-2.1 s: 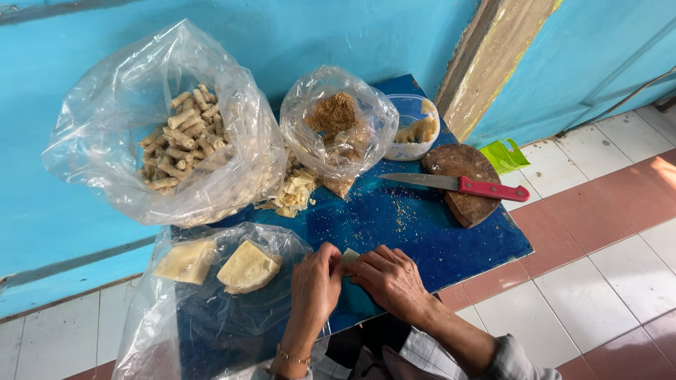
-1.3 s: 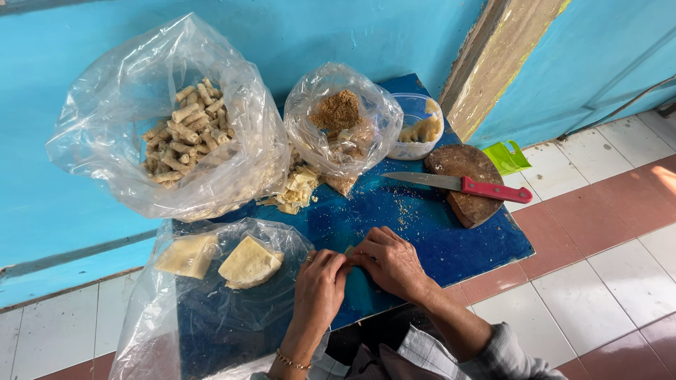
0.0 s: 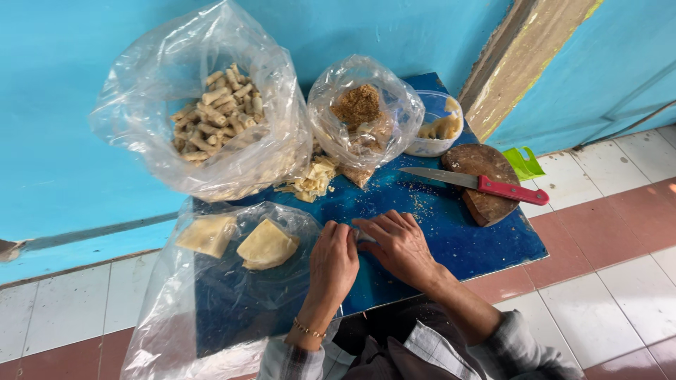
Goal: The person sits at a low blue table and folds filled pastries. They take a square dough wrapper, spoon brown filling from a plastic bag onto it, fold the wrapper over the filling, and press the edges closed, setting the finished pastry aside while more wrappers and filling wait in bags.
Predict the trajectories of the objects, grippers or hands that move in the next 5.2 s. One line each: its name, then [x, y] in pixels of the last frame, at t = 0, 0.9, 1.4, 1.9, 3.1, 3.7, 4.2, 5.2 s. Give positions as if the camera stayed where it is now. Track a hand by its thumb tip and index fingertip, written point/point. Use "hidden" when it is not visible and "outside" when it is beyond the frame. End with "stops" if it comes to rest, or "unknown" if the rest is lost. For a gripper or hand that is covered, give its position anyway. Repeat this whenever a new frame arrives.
thin pale dough wrapper: hidden [257, 241] [264, 235] [356, 209] [371, 246] stops
left hand: [354, 232]/[349, 234] [256, 260]/[252, 254] [279, 262]/[272, 245] [282, 269]/[274, 252] [363, 280]/[358, 265] [365, 278]/[361, 263] stops
right hand: [361, 244]/[355, 220] [280, 248]/[275, 238] [275, 226]/[275, 222] [371, 223]/[364, 217] [423, 157]/[444, 137] [395, 240]/[371, 226] [399, 232]/[373, 223] [383, 113]/[377, 113]

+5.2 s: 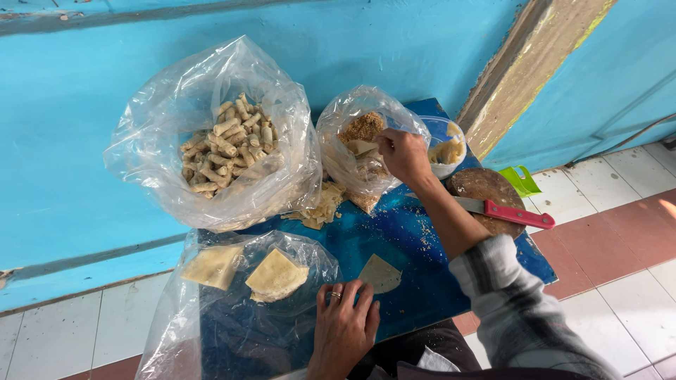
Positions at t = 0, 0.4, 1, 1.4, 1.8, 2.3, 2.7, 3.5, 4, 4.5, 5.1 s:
thin pale dough wrapper: [379, 275] [379, 275] [379, 275] [379, 275] [378, 273] [382, 273] [383, 271] [376, 274] [375, 270] [372, 267] [367, 268]
small pale spoon: [365, 147] [380, 147] [380, 149] [379, 269] [379, 281] [400, 251] [358, 126] [345, 145] stops
left hand: [375, 305]/[370, 289] [371, 299]/[367, 285] [367, 296]/[364, 284] [363, 283]/[353, 256] [361, 288]/[355, 256] [378, 284]/[373, 274] [380, 283]/[378, 277] [354, 287]/[350, 285] [369, 295]/[370, 285] [365, 275]/[359, 271] [359, 269]/[357, 269]
right hand: [384, 138]/[378, 138] [405, 148]/[400, 145] [406, 149]/[399, 147] [415, 269]/[402, 257] [414, 287]/[400, 273] [434, 258]/[425, 251] [373, 144]/[360, 131] [386, 277]/[391, 270] [376, 294]/[375, 280] [374, 281]/[373, 273] [370, 273]/[371, 262]

